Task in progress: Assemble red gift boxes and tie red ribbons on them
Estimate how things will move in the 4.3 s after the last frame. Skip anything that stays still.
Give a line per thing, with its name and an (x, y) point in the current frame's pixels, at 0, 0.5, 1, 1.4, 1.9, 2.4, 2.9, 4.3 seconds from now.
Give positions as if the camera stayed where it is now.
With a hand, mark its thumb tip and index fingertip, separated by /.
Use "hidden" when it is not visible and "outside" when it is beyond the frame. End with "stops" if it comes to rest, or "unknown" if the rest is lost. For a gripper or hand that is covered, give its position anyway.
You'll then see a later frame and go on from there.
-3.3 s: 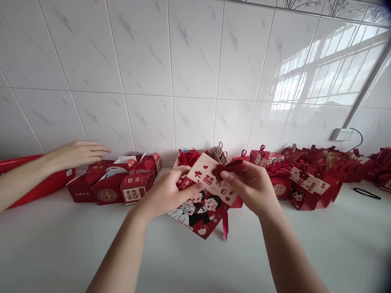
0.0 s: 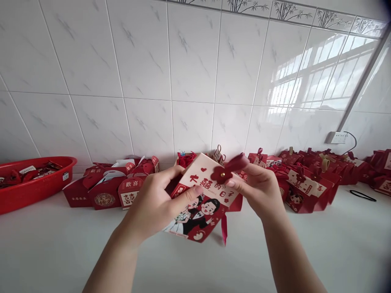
red gift box with bride and groom picture: (199, 200) (199, 205) (198, 208) (205, 215) (207, 189) (198, 178) (201, 164) (200, 162)
left hand: (201, 188)/(198, 182) (202, 187)/(202, 179) (201, 191)/(202, 181) (206, 197)/(206, 185) (201, 175)/(202, 173) (192, 161)/(190, 159) (189, 161)/(181, 143) (192, 166)/(192, 178)
right hand: (223, 181)/(225, 171) (237, 170)/(235, 162) (245, 169)/(246, 166) (249, 166)/(249, 163) (242, 164)/(241, 148) (224, 171)/(222, 149) (217, 165)/(216, 152) unknown

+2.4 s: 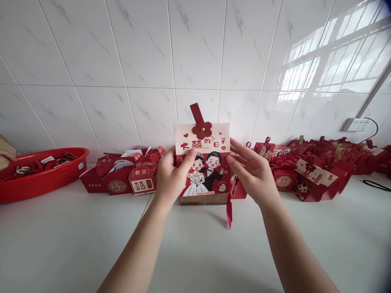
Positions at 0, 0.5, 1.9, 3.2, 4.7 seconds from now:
red gift box with bride and groom picture: (203, 164) (206, 152) (205, 150) (210, 156) (216, 187)
left hand: (196, 148)/(195, 147) (194, 148)/(186, 131) (197, 153)/(197, 165) (199, 153)/(194, 143) (188, 170)/(199, 161)
right hand: (229, 158)/(228, 136) (223, 152)/(221, 139) unknown

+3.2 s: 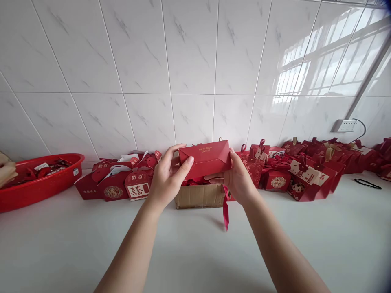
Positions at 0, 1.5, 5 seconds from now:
red gift box with bride and groom picture: (205, 160) (212, 190) hidden
red gift box with rope handle: (139, 184) (139, 184) (202, 168)
left hand: (193, 157)/(189, 148) (182, 175)/(192, 166) (198, 189)/(171, 131)
right hand: (229, 148)/(210, 152) (249, 145)/(251, 149) (303, 152)/(289, 158)

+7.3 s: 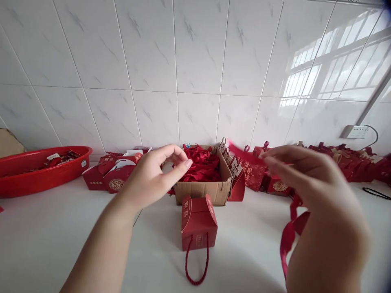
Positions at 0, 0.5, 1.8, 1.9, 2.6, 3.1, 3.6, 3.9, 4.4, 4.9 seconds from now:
red gift box with rope handle: (199, 222) (200, 218) (199, 214) (199, 215) (200, 222) (200, 223) (199, 223) (199, 220) (200, 221) (209, 225)
red satin ribbon: (288, 232) (256, 220) (232, 212) (232, 212) (237, 222) (238, 223) (237, 222) (234, 221) (222, 214) (216, 207)
left hand: (191, 164)/(188, 169) (192, 205)/(198, 195) (214, 179)/(206, 191) (215, 179)/(208, 191) (200, 207)/(197, 212) (204, 207)/(206, 206) (208, 202)/(205, 206) (214, 184)/(213, 192) (199, 210)/(186, 209) (203, 209)/(188, 203)
right hand: (263, 159)/(261, 159) (233, 194)/(233, 199) (219, 186)/(211, 187) (217, 187)/(218, 193) (222, 203)/(235, 204) (220, 204)/(229, 208) (219, 201)/(228, 206) (213, 200)/(214, 195) (235, 167)/(235, 175) (276, 150)/(271, 158)

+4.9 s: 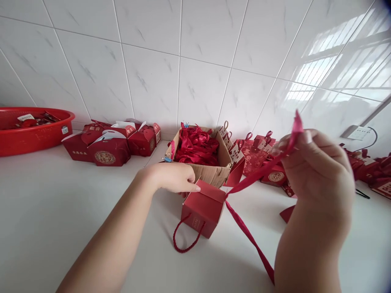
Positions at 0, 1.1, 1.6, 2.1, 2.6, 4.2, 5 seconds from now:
red gift box with rope handle: (203, 209) (202, 209) (203, 210) (208, 211) (198, 207) (193, 203) (178, 209)
red satin ribbon: (229, 198) (226, 204) (227, 204) (211, 191) (209, 186) (195, 185) (185, 184)
left hand: (198, 192)/(182, 185) (193, 191)/(183, 191) (191, 181)/(188, 182) (178, 126)/(180, 129) (170, 121)/(173, 122) (166, 119)/(167, 122) (153, 123)/(149, 137)
right hand: (304, 135)/(296, 144) (202, 185)/(211, 191) (201, 185)/(214, 191) (216, 184)/(230, 189) (231, 222)/(228, 203) (261, 186)/(263, 194) (226, 185)/(234, 180)

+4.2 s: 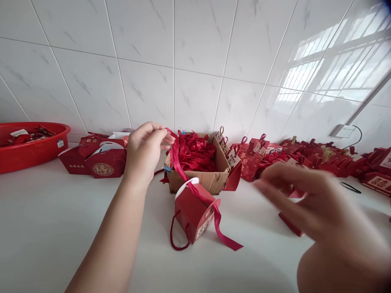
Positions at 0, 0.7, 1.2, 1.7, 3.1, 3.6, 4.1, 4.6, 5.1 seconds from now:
red gift box with rope handle: (195, 212) (182, 219) (196, 213) (204, 211) (205, 209) stops
red satin ribbon: (197, 193) (188, 194) (196, 192) (200, 192) (205, 191) stops
left hand: (166, 132)/(167, 136) (156, 139)/(153, 153) (160, 153)/(157, 160) unknown
right hand: (257, 191)/(260, 198) (226, 192)/(233, 186) (244, 187)/(244, 189) (248, 195)/(240, 191) (230, 202)/(231, 197) (233, 197)/(240, 189) (239, 194)/(241, 185) (227, 192)/(228, 191) (225, 197)/(229, 196)

